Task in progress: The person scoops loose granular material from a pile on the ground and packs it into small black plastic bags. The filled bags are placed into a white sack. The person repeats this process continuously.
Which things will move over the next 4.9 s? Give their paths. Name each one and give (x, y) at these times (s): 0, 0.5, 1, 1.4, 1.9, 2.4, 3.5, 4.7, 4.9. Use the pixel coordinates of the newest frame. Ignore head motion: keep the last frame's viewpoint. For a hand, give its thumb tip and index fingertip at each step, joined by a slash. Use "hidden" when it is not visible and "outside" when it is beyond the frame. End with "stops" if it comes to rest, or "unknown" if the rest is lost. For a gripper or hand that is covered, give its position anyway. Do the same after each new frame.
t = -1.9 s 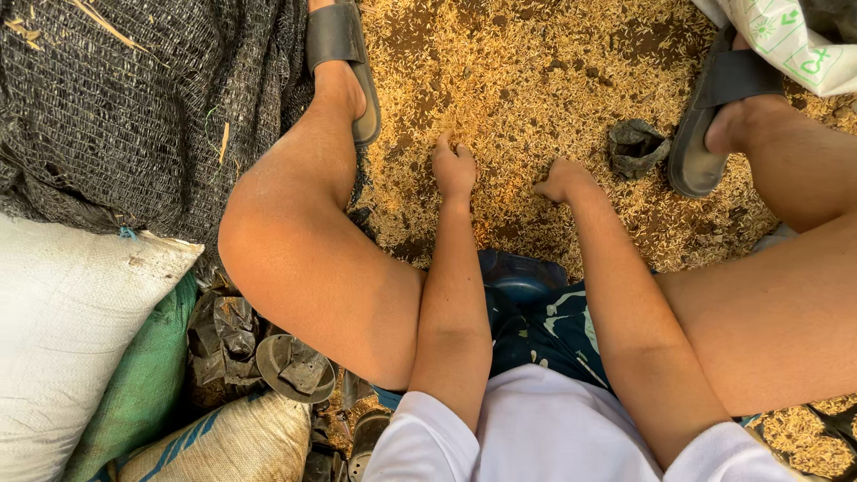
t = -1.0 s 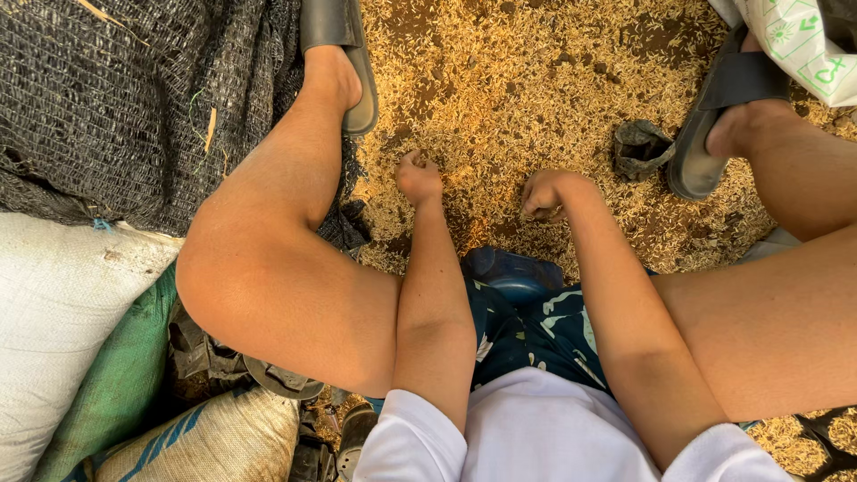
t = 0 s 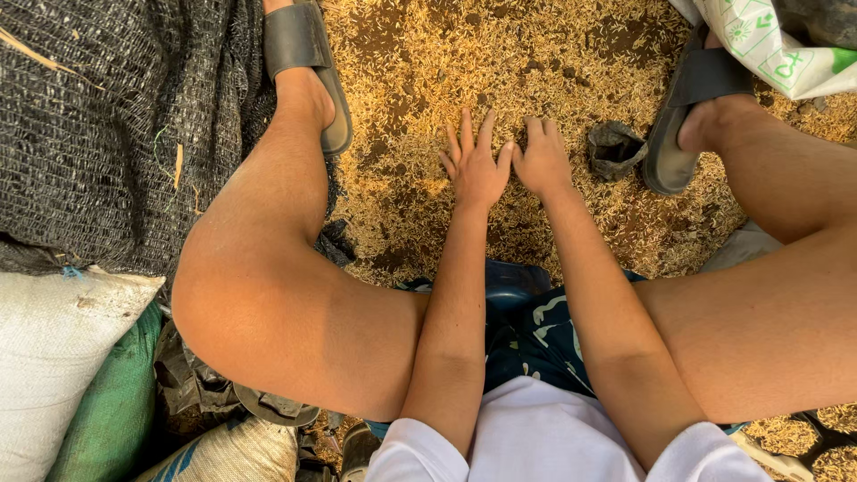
left hand: (510, 144)/(490, 113) (422, 132)/(386, 134) (455, 86)/(416, 66) (482, 116)/(475, 89) (468, 105)/(491, 102) (489, 138)/(495, 111) (455, 122)/(453, 118) (505, 152)/(504, 146) (511, 160)/(508, 147)
right hand: (512, 142)/(529, 115) (575, 110)/(596, 86) (519, 69)/(527, 40) (508, 96)/(503, 76) (494, 118)/(496, 118) (525, 141)/(516, 131) (479, 139)/(467, 115) (533, 125)/(533, 117) (534, 156)/(548, 166)

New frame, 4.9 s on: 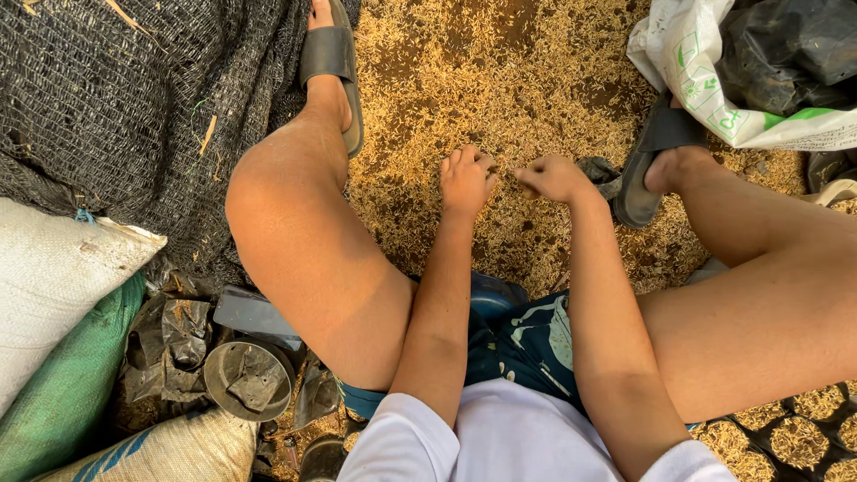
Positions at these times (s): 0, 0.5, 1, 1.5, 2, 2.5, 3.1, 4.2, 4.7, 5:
small black plastic bag: (601, 175) (601, 175) (595, 195) (590, 212) (546, 177) (496, 163) (467, 133) (490, 165) (442, 132) (431, 126)
left hand: (497, 178)/(495, 167) (493, 166)/(484, 164) (484, 151)/(477, 143) (512, 193)/(507, 155) (470, 158)/(459, 146) (495, 180)/(492, 151) (459, 139)/(458, 136) (471, 177)/(471, 167) (423, 139)/(419, 108) (416, 143)/(408, 108)
right hand: (516, 176)/(527, 188) (547, 122)/(549, 106) (573, 101)/(579, 81) (584, 203)/(594, 197) (562, 151)/(582, 122) (514, 157)/(517, 146) (454, 222)/(466, 165) (495, 129)/(498, 123) (450, 224)/(445, 184) (484, 195)/(480, 155)

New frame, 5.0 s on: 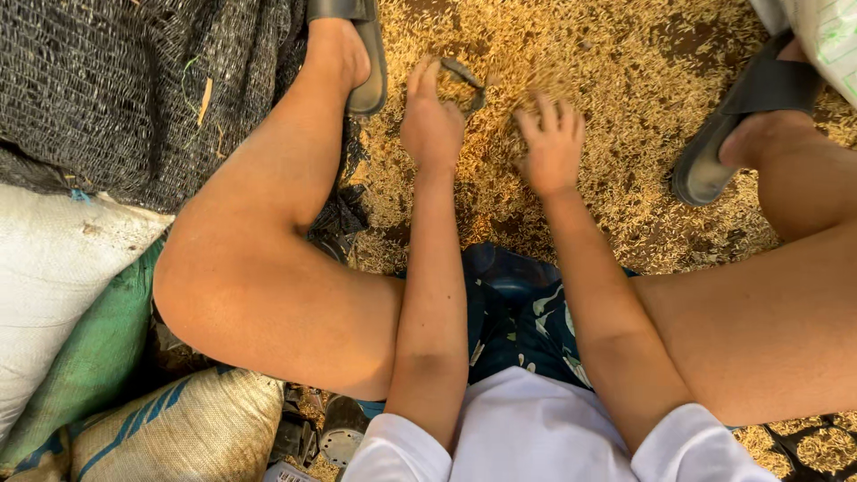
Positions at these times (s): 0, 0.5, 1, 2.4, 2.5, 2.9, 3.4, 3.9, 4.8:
small black plastic bag: (459, 88) (533, 104) (528, 124) (521, 117) (551, 134) (549, 144) (522, 145) (537, 153) (545, 142)
left hand: (441, 108)/(432, 65) (508, 128)/(521, 74) (525, 132)/(527, 94) (495, 138)/(505, 90) (525, 147)/(544, 92) (532, 168)/(531, 119) (491, 166)/(494, 123) (520, 169)/(522, 120) (540, 133)/(542, 110)
right hand: (520, 164)/(519, 117) (500, 171)/(513, 140) (555, 98)/(550, 85) (521, 179)/(530, 140) (542, 167)/(551, 139) (575, 156)/(586, 126) (544, 199)/(596, 184) (535, 169)/(530, 153) (515, 197)/(545, 149)

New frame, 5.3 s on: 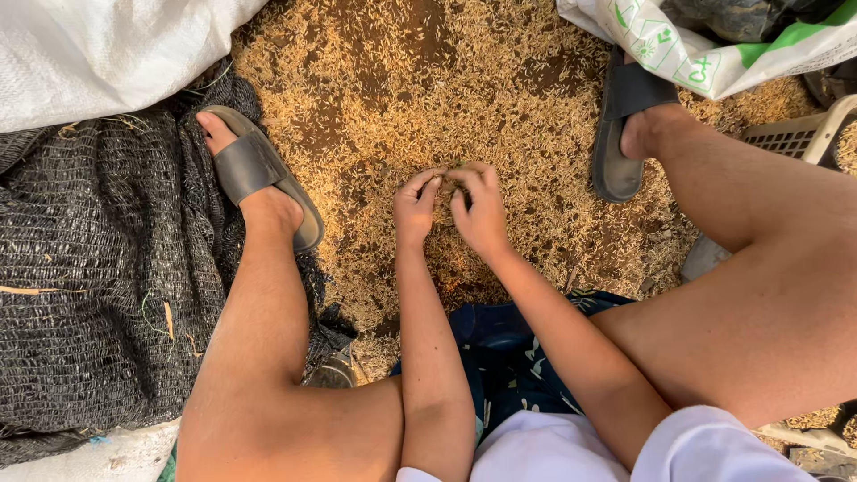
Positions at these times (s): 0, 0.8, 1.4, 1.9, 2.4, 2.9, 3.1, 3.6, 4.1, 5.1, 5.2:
small black plastic bag: (446, 190) (455, 206) (452, 204) (450, 188) (457, 179) (451, 178) (453, 183) (455, 195) (451, 191) (456, 191) (454, 200)
left hand: (439, 180)/(442, 169) (463, 220)/(434, 185) (462, 221)/(412, 185) (444, 180)/(417, 174) (455, 174)/(445, 159) (444, 174)/(451, 163) (442, 175)/(450, 163) (444, 202)/(426, 215) (442, 199)/(441, 208) (449, 179)/(451, 170) (444, 180)/(445, 169)
right hand: (456, 195)/(449, 180) (458, 193)/(456, 189) (468, 261)/(490, 223) (467, 229)/(472, 193) (451, 234)/(455, 178) (464, 224)/(446, 191) (466, 231)/(446, 192) (467, 250)/(444, 212) (473, 244)/(442, 196) (445, 249)/(439, 196) (448, 254)/(431, 200)

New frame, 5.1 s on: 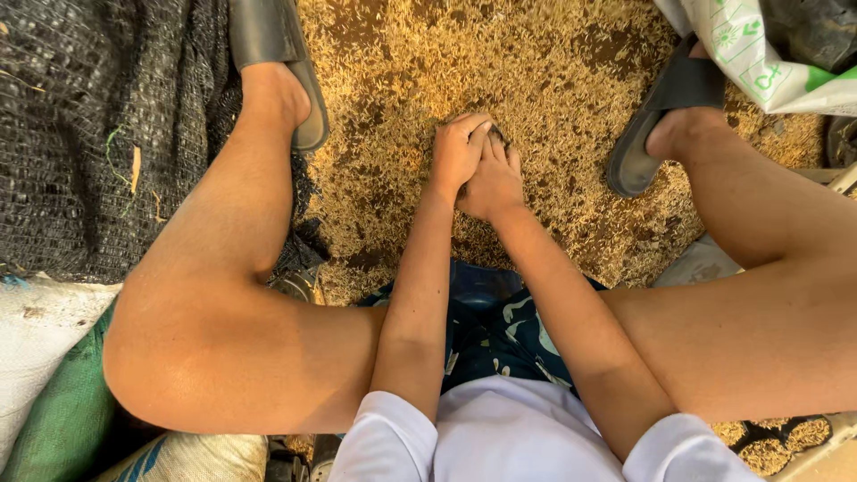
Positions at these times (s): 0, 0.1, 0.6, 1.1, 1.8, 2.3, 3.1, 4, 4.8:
small black plastic bag: (487, 142) (483, 153) (480, 158) (470, 161) (468, 164) (470, 164) (469, 158) (474, 176) (474, 176)
left hand: (486, 127)/(490, 119) (482, 125)/(485, 115) (467, 146)/(454, 123) (461, 152)/(449, 170) (459, 153)/(454, 181) (478, 186)/(478, 204) (459, 143)/(437, 148) (414, 161)/(382, 126) (493, 196)/(468, 170)
right hand: (455, 199)/(466, 143) (457, 204)/(458, 143) (498, 148)/(495, 161) (480, 224)/(465, 161) (480, 177)/(468, 158) (482, 179)/(479, 176) (449, 233)/(453, 161) (509, 107)/(501, 93) (492, 184)/(492, 174)

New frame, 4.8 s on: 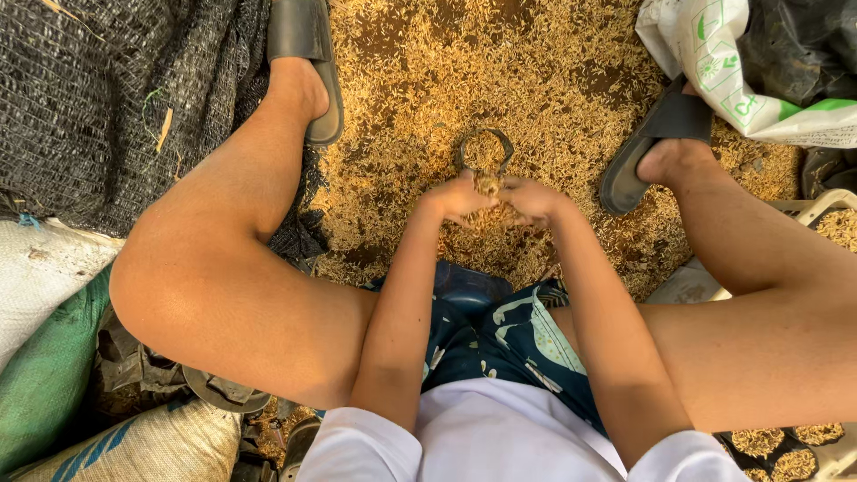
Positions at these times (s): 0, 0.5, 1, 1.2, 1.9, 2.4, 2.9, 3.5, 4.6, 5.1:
left hand: (495, 202)/(473, 180) (485, 152)/(478, 133) (478, 153)/(461, 169) (475, 171)/(474, 186) (437, 192)/(414, 186) (461, 225)/(435, 193) (447, 198)/(456, 196) (481, 156)/(465, 150) (488, 131)/(490, 125) (463, 160)/(449, 179)
right hand: (495, 193)/(495, 187) (508, 150)/(502, 141) (500, 163)/(506, 160) (509, 163)/(515, 158) (515, 203)/(546, 221) (471, 212)/(502, 199) (462, 211)/(461, 189) (510, 160)/(520, 141) (488, 183)/(508, 169) (513, 164)/(515, 150)

